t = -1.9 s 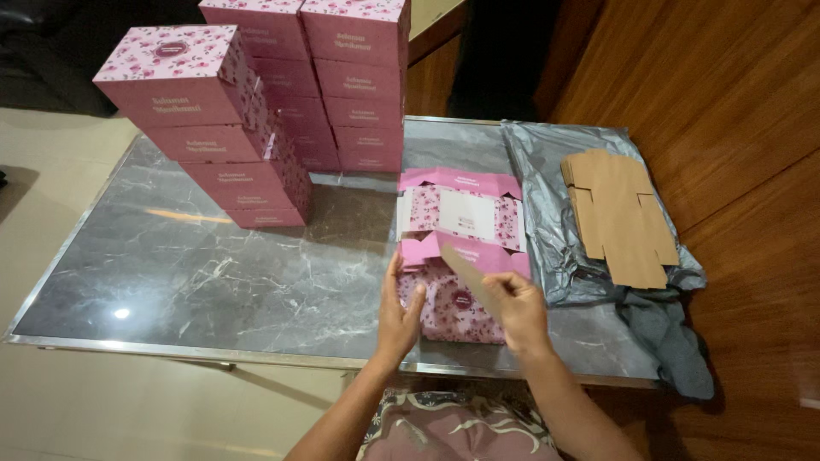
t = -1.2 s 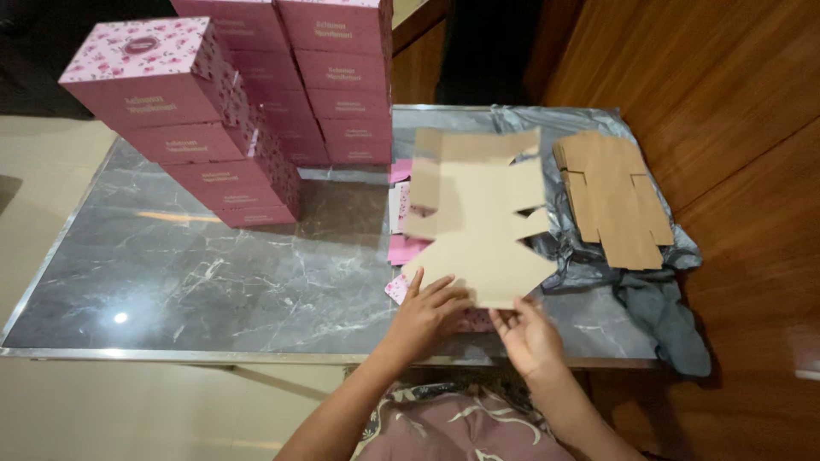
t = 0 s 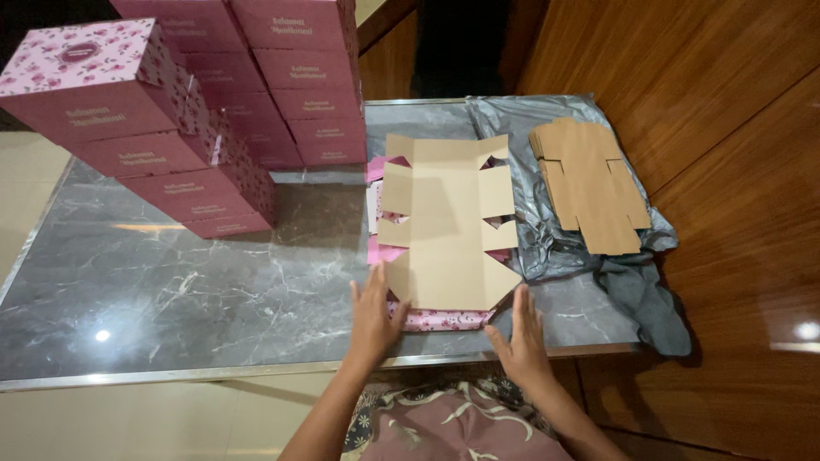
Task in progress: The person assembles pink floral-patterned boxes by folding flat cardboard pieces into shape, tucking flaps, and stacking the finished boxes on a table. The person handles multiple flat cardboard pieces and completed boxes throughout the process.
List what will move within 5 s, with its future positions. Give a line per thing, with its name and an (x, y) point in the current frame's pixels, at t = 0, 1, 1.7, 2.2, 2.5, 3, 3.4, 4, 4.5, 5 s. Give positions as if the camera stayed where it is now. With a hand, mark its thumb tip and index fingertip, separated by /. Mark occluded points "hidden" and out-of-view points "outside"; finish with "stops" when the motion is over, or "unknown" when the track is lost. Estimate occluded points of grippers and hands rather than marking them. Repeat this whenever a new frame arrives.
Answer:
pink floral cardboard box: (448, 224) (450, 225) (446, 244) (445, 242) (446, 240) (444, 249) (441, 266) (443, 261) stops
left hand: (408, 302)/(378, 263) (444, 338)/(438, 264) (396, 298)/(397, 294) (400, 274)/(384, 277) (400, 275)/(385, 278) (391, 307)/(391, 305) (400, 316)/(396, 312) (400, 263)/(379, 240) (403, 264)/(382, 243) (400, 290)/(395, 286)
right hand: (487, 328)/(522, 287) (481, 329)/(485, 261) (513, 307)/(510, 304) (437, 318)/(430, 284) (436, 330)/(442, 283) (508, 317)/(541, 268) (503, 322)/(504, 309) (491, 276)/(502, 256) (444, 339)/(441, 300) (549, 280)/(555, 254)

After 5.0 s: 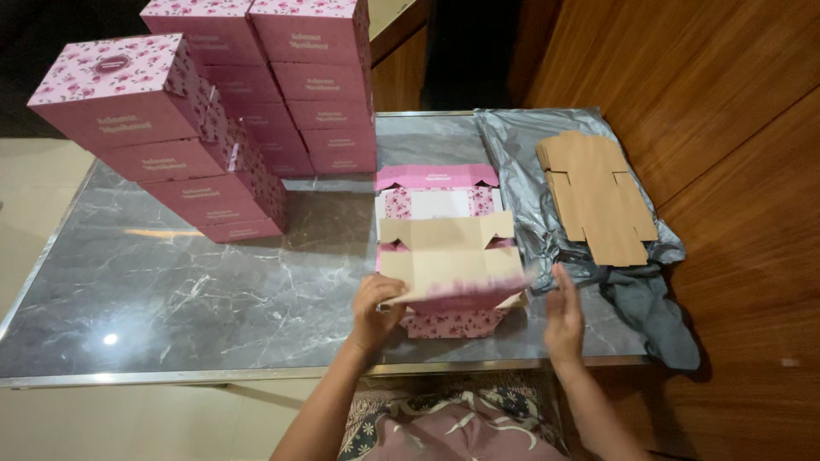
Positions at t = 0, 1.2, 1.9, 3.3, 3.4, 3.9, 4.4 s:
pink floral cardboard box: (451, 266) (454, 300) (437, 257) (434, 245) (432, 246) (433, 252) (453, 248)
left hand: (404, 298)/(399, 293) (412, 343)/(413, 331) (414, 334)/(424, 314) (354, 232)/(337, 204) (351, 246)/(339, 210) (405, 324)/(383, 282) (425, 284)/(415, 253)
right hand: (553, 291)/(560, 265) (448, 270)/(440, 253) (522, 312)/(537, 280) (463, 333)/(455, 314) (471, 326)/(465, 301) (464, 319)/(478, 269) (450, 327)/(454, 320)

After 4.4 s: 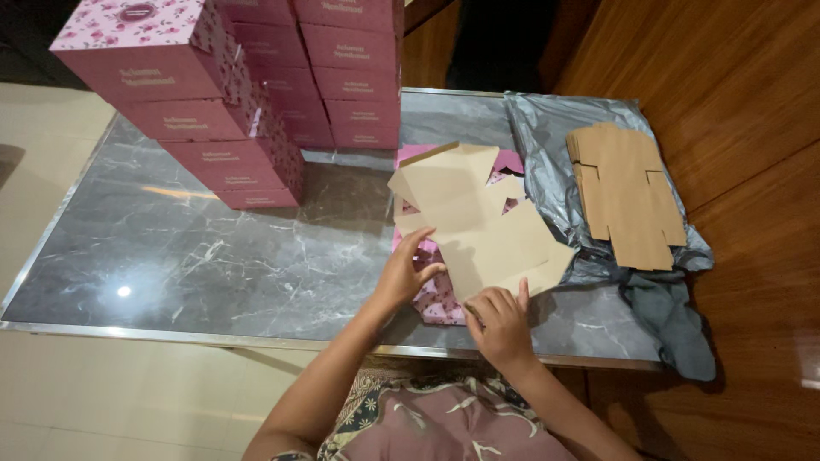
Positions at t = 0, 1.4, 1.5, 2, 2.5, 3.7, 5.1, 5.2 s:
pink floral cardboard box: (474, 233) (462, 231) (457, 233) (450, 238) (442, 253) (480, 206) (478, 212) (473, 210)
left hand: (441, 268)/(434, 235) (461, 263)/(457, 264) (456, 266)/(450, 266) (459, 246)/(450, 228) (465, 239)/(468, 235) (488, 272)/(491, 215) (466, 266)/(474, 247) (461, 268)/(471, 250)
right hand: (463, 313)/(469, 306) (476, 293)/(486, 277) (493, 281)/(512, 255) (524, 254)/(524, 236) (527, 271)/(527, 266) (521, 281)/(513, 250) (491, 261)/(489, 252) (490, 266)/(487, 255)

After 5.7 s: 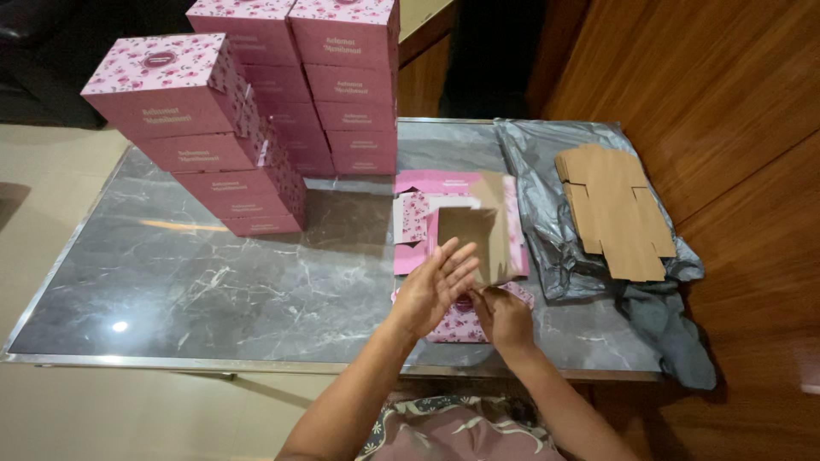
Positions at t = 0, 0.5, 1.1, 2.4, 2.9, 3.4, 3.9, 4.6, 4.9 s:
pink floral cardboard box: (474, 237) (464, 270) (456, 254) (442, 251) (484, 235) (460, 275) (462, 275) (455, 280) (455, 281)
left hand: (441, 252)/(455, 239) (429, 246)/(459, 238) (450, 266)/(468, 280) (461, 284)/(477, 277) (444, 335)/(451, 335) (426, 307)/(406, 236) (433, 273)/(410, 226) (421, 267)/(420, 256) (420, 265)/(419, 277)
right hand: (474, 298)/(476, 289) (466, 323)/(459, 320) (532, 279)/(499, 271) (483, 276)/(484, 261) (489, 281)/(491, 257) (505, 295)/(506, 267) (507, 301)/(518, 270) (496, 294)/(515, 255) (494, 295)/(509, 257)

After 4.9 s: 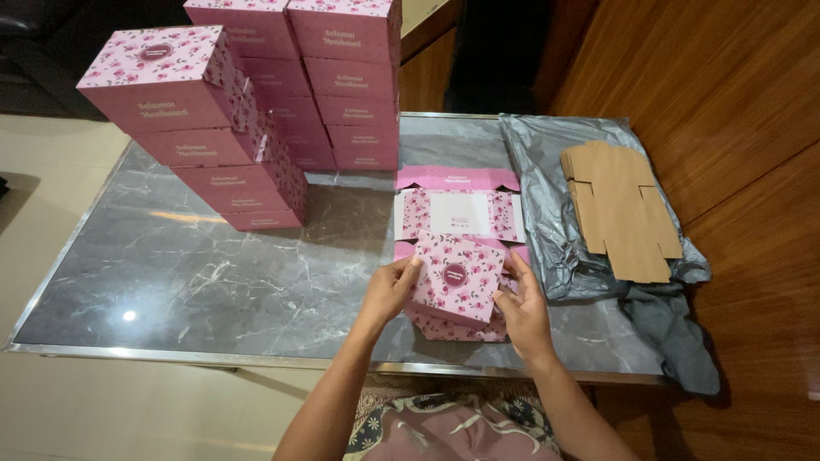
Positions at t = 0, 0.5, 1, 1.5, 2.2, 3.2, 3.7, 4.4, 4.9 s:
pink floral cardboard box: (455, 277) (455, 278) (456, 278) (458, 278) (468, 287) (466, 285) (461, 288) (409, 279) (357, 198)
left hand: (419, 261)/(419, 272) (420, 263)/(420, 256) (421, 264)/(420, 261) (422, 266)/(421, 262) (438, 311)/(408, 232) (450, 309)/(420, 244) (438, 294)/(411, 242) (369, 253)/(372, 234) (306, 237)/(306, 228)
right hand: (495, 292)/(511, 253) (496, 292)/(514, 256) (496, 292)/(513, 256) (499, 291)/(514, 258) (520, 294)/(529, 250) (523, 282)/(513, 260) (507, 284)/(505, 263) (444, 293)/(454, 255) (388, 199)/(398, 182)

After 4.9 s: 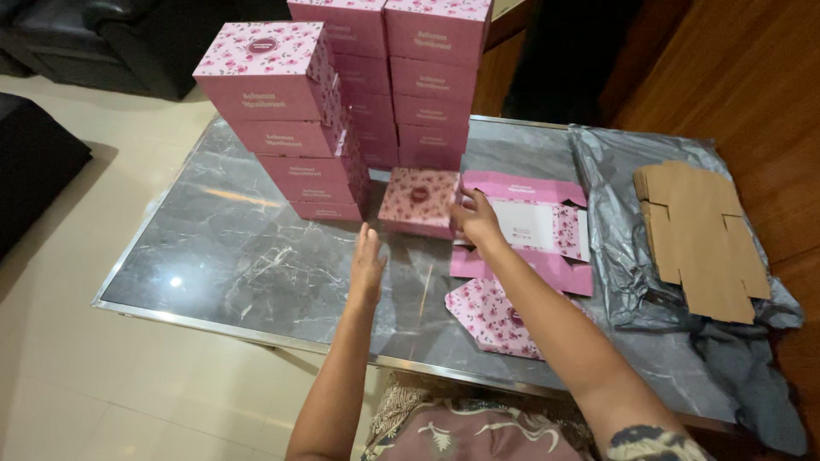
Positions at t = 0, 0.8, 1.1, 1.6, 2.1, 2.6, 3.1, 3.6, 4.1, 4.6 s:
pink floral cardboard box: (420, 201) (398, 189) stops
flat pink floral box blank: (528, 256) (528, 256) (528, 256) (547, 279) (595, 253) (550, 251) (555, 244) (560, 243) (551, 247) (545, 249)
left hand: (368, 234)/(366, 224) (456, 281)/(444, 254) (459, 288)/(446, 257) (448, 292)/(433, 260) (516, 331)/(524, 301) (506, 341)/(507, 329) (504, 327)/(509, 309) (502, 326)/(473, 271) (530, 344)/(533, 296) (473, 297)/(485, 287)
right hand: (451, 205)/(461, 189) (480, 307)/(479, 273) (495, 361)/(489, 325) (551, 303)/(551, 304) (648, 310)/(636, 287) (577, 361)/(599, 329) (513, 375)/(529, 328) (568, 347)/(615, 315) (540, 349)/(545, 318) (571, 342)/(595, 303)

